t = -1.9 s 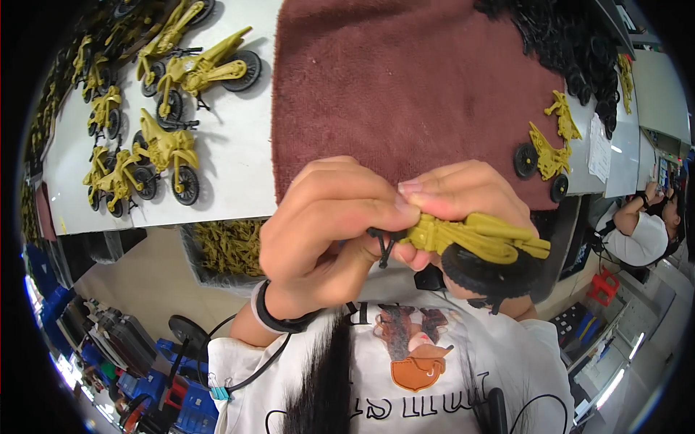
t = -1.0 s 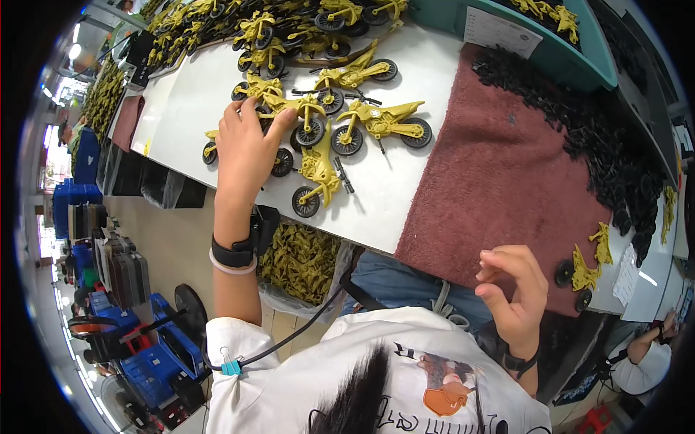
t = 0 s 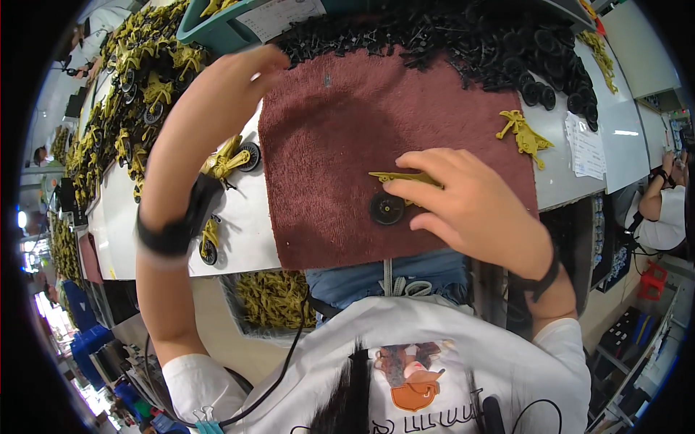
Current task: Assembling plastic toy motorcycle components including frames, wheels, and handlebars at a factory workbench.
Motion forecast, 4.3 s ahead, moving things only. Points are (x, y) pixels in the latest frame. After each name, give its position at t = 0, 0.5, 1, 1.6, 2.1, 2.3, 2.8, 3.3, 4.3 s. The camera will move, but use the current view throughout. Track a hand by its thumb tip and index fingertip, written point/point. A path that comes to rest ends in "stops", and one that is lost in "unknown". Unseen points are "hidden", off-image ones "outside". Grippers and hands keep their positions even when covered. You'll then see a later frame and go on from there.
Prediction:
black toy handlebar: hidden hidden hidden hidden (460, 39) (465, 96) (442, 188) (416, 203) (422, 205)
left hand: (264, 77)/(269, 61) (316, 57)/(299, 49) (325, 60)/(314, 49) (311, 146)/(308, 138) (325, 227)/(326, 218) (316, 253)/(324, 243) (334, 256)/(336, 249) (316, 244)/(311, 235) (364, 233)/(346, 244)
right hand: (424, 219)/(404, 188) (490, 104)/(480, 78) (429, 65)/(425, 53) (438, 37)/(430, 33) (463, 42)/(477, 36) (480, 113)/(477, 100) (444, 201)/(446, 186) (424, 214)/(421, 200) (434, 214)/(424, 202)

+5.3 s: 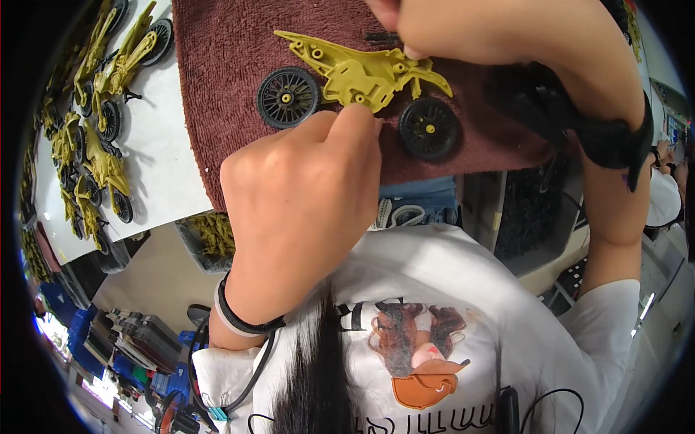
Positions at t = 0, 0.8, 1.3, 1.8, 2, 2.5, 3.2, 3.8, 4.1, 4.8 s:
yellow toy motorcycle frame with wheels: (358, 79) (358, 79) (358, 79) (367, 87) (370, 91) (378, 99) (376, 140) (391, 149) stops
yellow motorcycle half shell: (574, 59) (574, 59) (549, 147) (383, 96) (372, 95) (378, 100) (376, 157) (398, 172) stops
black toy handlebar: (386, 39) (409, 33) (409, 33) (409, 33) (409, 33) (394, 37) (469, 117) (506, 155) (508, 157) (521, 148)
left hand: (363, 131)/(344, 150) (388, 163)/(341, 178) (377, 149)/(392, 17) (308, 139)/(320, 64) (314, 136)/(319, 65) (332, 148)/(321, 82) (368, 189)/(329, 106) (400, 206)/(356, 115) (401, 213)/(356, 119) (421, 236)/(366, 117)
right hand: (431, 43)/(452, 38) (585, 87)/(586, 46) (566, 248)/(551, 174) (441, 128)/(405, 53) (439, 92)/(419, 56) (432, 101)/(422, 65) (444, 199)/(451, 75) (462, 227)/(470, 113) (453, 227)/(465, 114) (456, 225)/(454, 84)

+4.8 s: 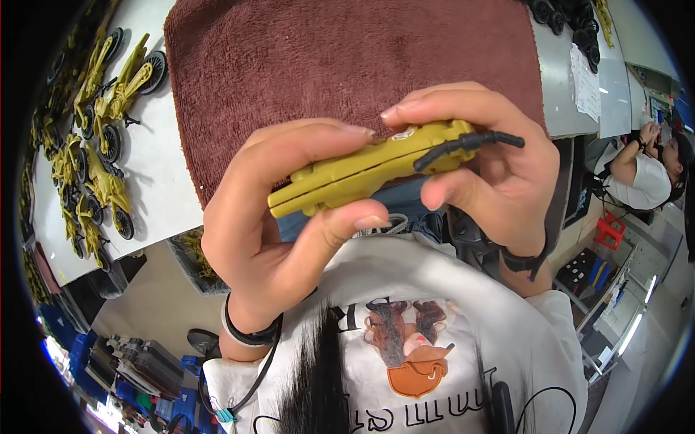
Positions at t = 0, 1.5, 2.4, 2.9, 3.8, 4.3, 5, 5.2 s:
yellow toy motorcycle frame with wheels: (364, 161) (392, 122) (432, 225) (437, 234) (422, 228) (415, 261) (426, 289) (416, 281)
yellow motorcycle half shell: (364, 179) (405, 139) (433, 213) (438, 225) (423, 219) (419, 257) (430, 285) (421, 277)
black toy handlebar: (469, 142) (480, 110) hidden hidden hidden hidden hidden hidden
small black kickstand: hidden hidden (361, 240) (381, 249) (377, 229) (375, 272) stops
left hand: (388, 231)/(332, 131) (369, 187)/(346, 117) (404, 239)/(349, 190) (415, 249)/(360, 200) (411, 264)/(377, 187) (406, 264)/(390, 225) (414, 276)/(394, 245) (391, 284)/(327, 208)
right hand: (419, 219)/(410, 94) (443, 156)/(421, 57) (386, 243)/(386, 162) (396, 247)/(399, 183) (381, 239)/(397, 176) (382, 258)/(384, 215) (387, 276)/(392, 234) (386, 266)/(392, 221)

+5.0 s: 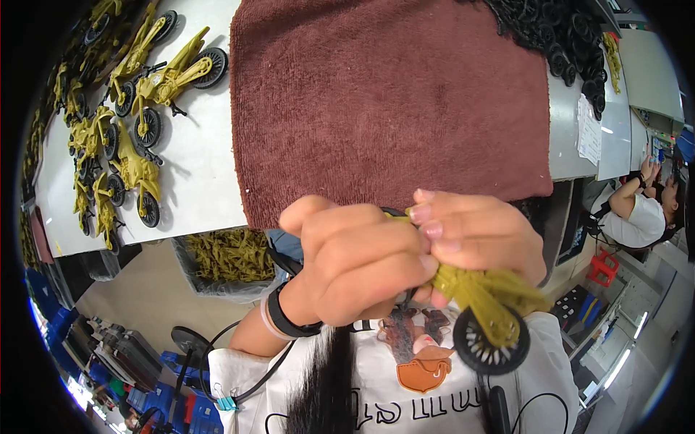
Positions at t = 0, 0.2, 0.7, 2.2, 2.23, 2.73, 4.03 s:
yellow toy motorcycle frame with wheels: (467, 284) (472, 272) (463, 273) (370, 200) (370, 202) (312, 212) (115, 128)
yellow motorcycle half shell: (469, 282) (474, 270) (465, 271) (369, 212) (370, 215) (313, 223) (115, 128)
black toy handlebar: hidden hidden hidden (437, 196) (438, 197) (382, 187) hidden
small black kickstand: (415, 278) (417, 277) (402, 268) hidden hidden hidden hidden
left hand: (437, 287)/(427, 260) (429, 288)/(387, 225) (431, 276)/(415, 235) (359, 240)/(331, 174) (360, 244)/(332, 178) (269, 223)/(260, 174) unknown
right hand: (419, 284)/(431, 250) (420, 276)/(435, 240) (419, 266)/(426, 235) (419, 235)/(427, 166) (420, 233)/(429, 168) (396, 238)/(405, 165) (532, 140)/(532, 124)

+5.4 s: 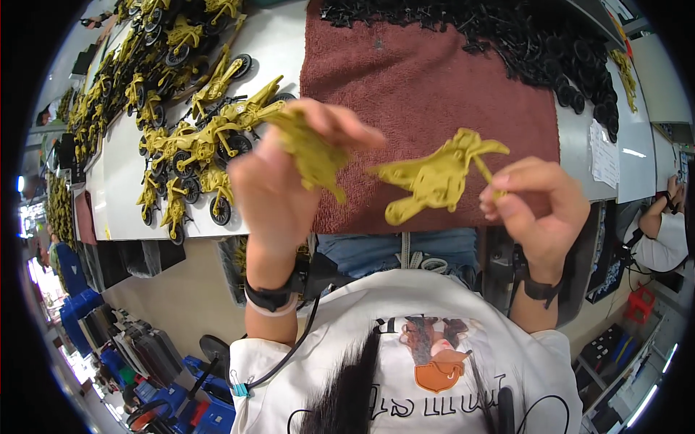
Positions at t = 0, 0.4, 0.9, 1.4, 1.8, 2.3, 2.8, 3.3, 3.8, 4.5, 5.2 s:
yellow motorcycle half shell: (312, 152) (353, 137) (335, 131) stops
yellow motorcycle half shell: (437, 178) (369, 178) (345, 181) stops
yellow motorcycle half shell: outside outside outside outside (455, 173) (445, 256) (361, 180) (423, 134) (411, 133) stops
yellow motorcycle half shell: outside outside outside outside (465, 182) (456, 259) (471, 186) (429, 178) stops
yellow motorcycle half shell: hidden hidden hidden outside outside outside outside outside outside outside (487, 178)
yellow motorcycle half shell: hidden hidden hidden outside outside outside outside outside outside outside (495, 181)
left hand: (261, 145)/(337, 136) (324, 136)/(325, 107) outside outside (441, 238)/(457, 133) (460, 315)/(451, 243) (334, 211)/(351, 156) (399, 137)/(411, 110) (406, 162)/(388, 104) outside (524, 240)/(513, 142)
right hand: (489, 202)/(493, 184) (414, 205)/(417, 196) (432, 211)/(427, 190) (507, 182)/(505, 168) (457, 256)/(468, 179) (453, 291)/(465, 275) (502, 200)/(515, 187) (450, 200)/(473, 197) (434, 218)/(456, 211) (499, 185)/(509, 177) (475, 264)/(515, 204)

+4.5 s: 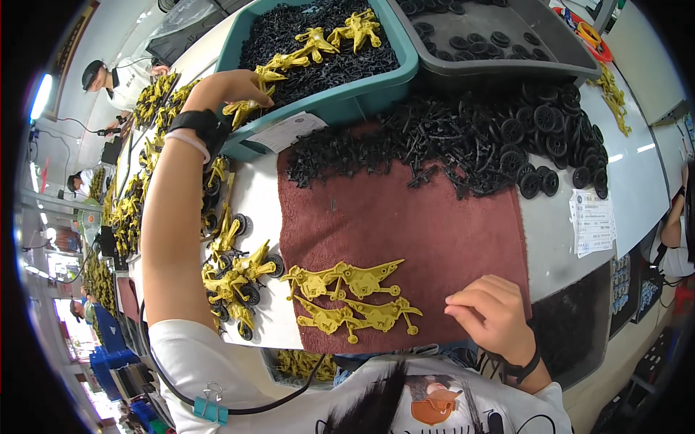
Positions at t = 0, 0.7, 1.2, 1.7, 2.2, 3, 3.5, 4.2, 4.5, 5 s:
yellow motorcycle half shell: (248, 101) (407, 328) (344, 326) (413, 262) (436, 262) stops
yellow motorcycle half shell: (245, 109) (419, 326) (401, 353) (463, 292) stops
left hand: (266, 106)/(251, 96) (425, 380)/(421, 304) (329, 372)/(350, 323) (398, 258)/(402, 242) (203, 200)/(192, 175) (133, 236)/(136, 237) (123, 220)/(113, 212) (125, 212)/(116, 211) (122, 226)/(113, 226) (123, 234)/(122, 237)
right hand: (448, 310)/(455, 304) (390, 391)/(406, 362) (425, 384)/(434, 377) (499, 306)/(498, 298) (499, 315)/(503, 303) (455, 300)/(450, 294) (421, 293)/(418, 289) (400, 294)/(398, 288) unknown

